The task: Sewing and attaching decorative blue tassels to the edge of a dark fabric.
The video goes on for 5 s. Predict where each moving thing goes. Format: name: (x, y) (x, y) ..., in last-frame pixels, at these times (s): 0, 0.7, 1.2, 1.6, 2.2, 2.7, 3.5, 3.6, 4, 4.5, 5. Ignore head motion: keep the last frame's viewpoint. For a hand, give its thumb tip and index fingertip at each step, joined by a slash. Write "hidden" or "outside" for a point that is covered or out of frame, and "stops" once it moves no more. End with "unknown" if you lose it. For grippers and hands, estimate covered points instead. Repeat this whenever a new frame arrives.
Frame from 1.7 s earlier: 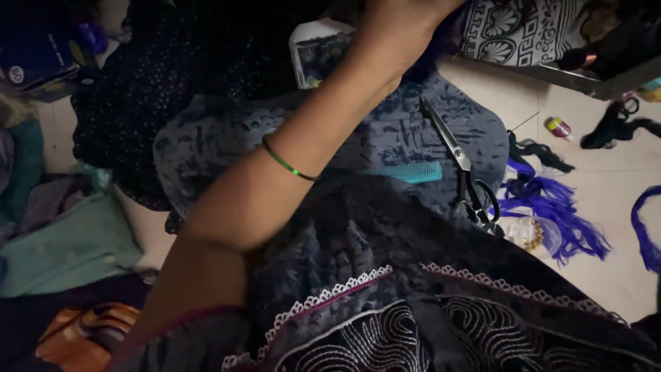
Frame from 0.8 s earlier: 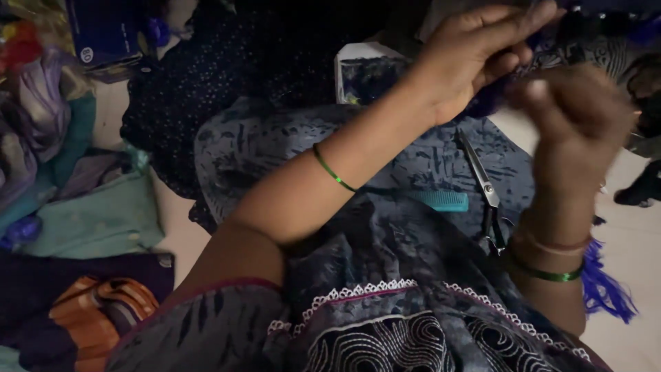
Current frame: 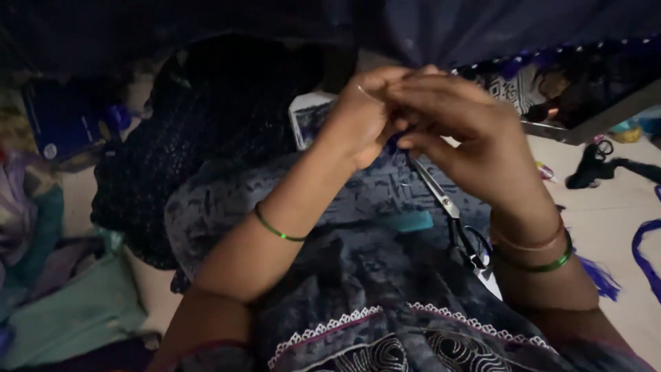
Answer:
navy fabric with silver stripe: (382, 26) (383, 19) (383, 19) (374, 19) (378, 19) (385, 22) (328, 12) (326, 9) (329, 13) (397, 6) (327, 11)
blue thread tassel: (398, 137) (416, 113) (414, 121) (413, 123) (414, 125) (415, 125) (395, 132) (398, 132) (402, 120) (405, 106) (381, 88)
thin silver thread: (367, 93) (414, 127) (424, 144) (432, 152) (407, 136) (412, 137) hidden hidden hidden (428, 75) hidden
left hand: (415, 78)/(430, 86) (411, 71)/(425, 77) (415, 74)/(432, 83) (414, 74)/(430, 82) (417, 77)/(432, 87) (422, 78)/(435, 87) (423, 93)/(421, 95) (419, 93)/(419, 96) (400, 79)/(396, 70) (408, 84)/(411, 78) (401, 81)/(396, 74)
right hand: (404, 144)/(396, 96) (477, 155)/(482, 131) (447, 169)/(462, 122) (471, 196)/(485, 149) (439, 165)/(451, 133) (425, 169)/(438, 144) (418, 62)/(410, 52) (407, 71)/(395, 57) (408, 32)/(415, 29) (451, 82)/(454, 69) (387, 54)/(397, 41)

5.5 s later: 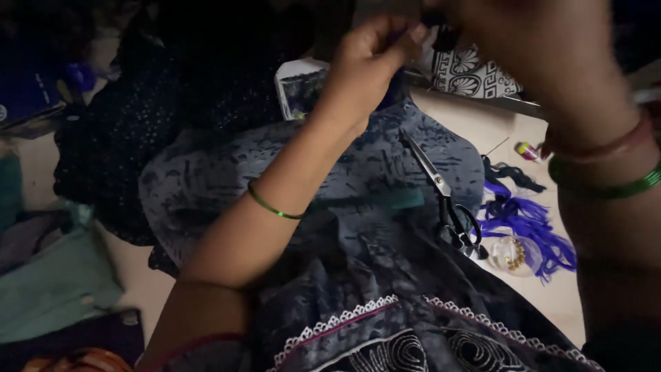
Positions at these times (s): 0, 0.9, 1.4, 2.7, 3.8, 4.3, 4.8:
navy fabric with silver stripe: hidden hidden hidden outside (424, 4) (432, 3) outside
blue thread tassel: (397, 77) (384, 36) (403, 40) (429, 68) (410, 88) (406, 82) (413, 77)
left hand: (417, 39)/(416, 28) (414, 30)/(410, 21) (424, 37)/(416, 26) (433, 45)/(425, 41) (438, 40)/(438, 35) (435, 37)/(435, 29) (429, 43)/(425, 38)

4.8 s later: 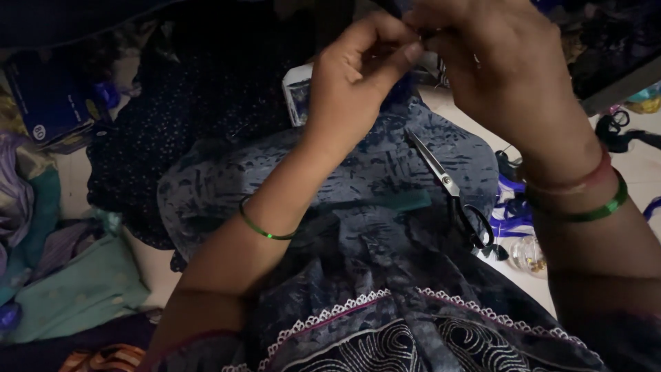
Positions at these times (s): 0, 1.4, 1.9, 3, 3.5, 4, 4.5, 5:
navy fabric with silver stripe: (387, 5) outside outside outside outside outside outside outside
blue thread tassel: (403, 85) (419, 78) (413, 88) (418, 89) (413, 96) (428, 97) (406, 107) (419, 95)
thin silver thread: hidden (442, 49) (435, 56) (435, 60) (428, 52) (427, 40) (426, 26) (436, 56)
left hand: (416, 49)/(412, 45) (429, 71)/(424, 67) (438, 93)/(433, 79) (407, 56)/(409, 45) (412, 43)/(400, 48) (439, 71)/(437, 61) (412, 54)/(412, 55) (423, 62)/(418, 65)
right hand: (464, 30)/(432, 27) (478, 22)/(484, 25) (451, 63)/(455, 63) (463, 70)/(459, 68) (474, 66)/(453, 57) (466, 47)/(476, 45) (439, 56)/(426, 37) (447, 67)/(457, 55)

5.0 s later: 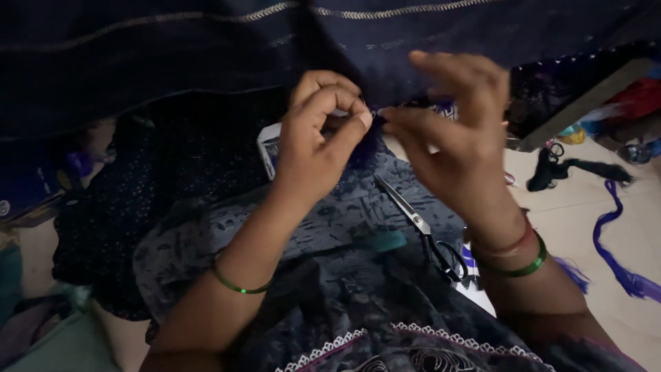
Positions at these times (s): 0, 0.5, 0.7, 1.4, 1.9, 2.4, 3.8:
large black-handled scissors: (422, 225) (422, 225) (422, 225) (422, 225) (417, 226) (459, 226) (471, 129)
navy fabric with silver stripe: (346, 43) (359, 43) (366, 39) (361, 42) (347, 45) (336, 47) (344, 31)
blue thread tassel: (369, 143) (375, 144) (378, 135) (369, 142) (354, 127) (350, 120) (360, 128)
thin silver thread: (376, 113) (383, 119) (386, 119) (379, 111) (355, 103) hidden hidden
left hand: (368, 117)/(365, 119) (379, 127)/(374, 125) (383, 128)/(378, 123) (366, 118)/(359, 118) (348, 120)/(344, 117) (340, 103)/(332, 108) (361, 109)/(372, 113)
right hand: (385, 121)/(390, 113) (455, 113)/(470, 102) (387, 133)/(399, 117) (398, 133)/(403, 134) (437, 268)/(436, 243) (458, 279)/(466, 270) (481, 185)/(506, 145)

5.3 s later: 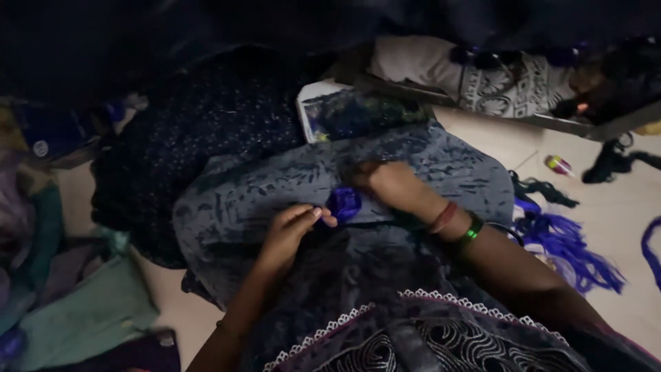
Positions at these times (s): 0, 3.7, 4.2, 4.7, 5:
navy fabric with silver stripe: (341, 19) hidden hidden outside outside

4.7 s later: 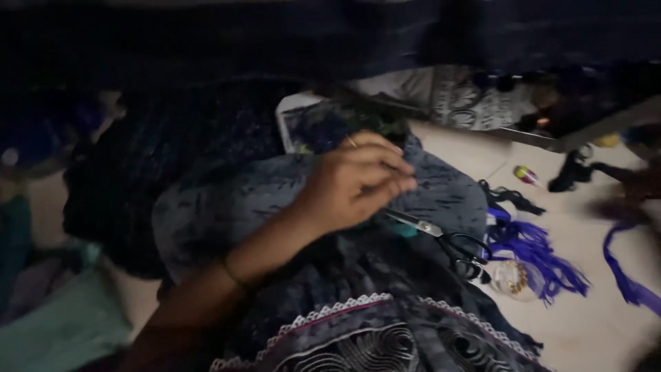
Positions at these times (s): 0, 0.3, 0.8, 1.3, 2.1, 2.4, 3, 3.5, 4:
navy fabric with silver stripe: (346, 36) (346, 36) (346, 36) (435, 13) (421, 28) (418, 28) (415, 27) (403, 53) (416, 54)
blue thread tassel: hidden hidden hidden (494, 91) (491, 111) (494, 112) (496, 113) (503, 111) (518, 102)
dark thread bundle: hidden hidden (553, 173) (471, 171) (451, 142) (449, 131) (443, 132) (435, 132) (451, 132)
left hand: (413, 187)/(409, 178) (453, 208)/(456, 190) (469, 93)/(468, 71) (463, 63)/(460, 95) (457, 101)/(462, 109) (458, 105)/(460, 115) (457, 106)/(457, 118) (454, 86)/(478, 84) (486, 77)/(506, 55)
right hand: (569, 207)/(569, 187) (477, 175)/(477, 170) (607, 151)/(623, 149) (484, 148)/(485, 140) (475, 112)/(470, 112) (475, 113)/(470, 114) (474, 110)/(469, 113) (467, 108)/(477, 100) (483, 111)/(476, 112)

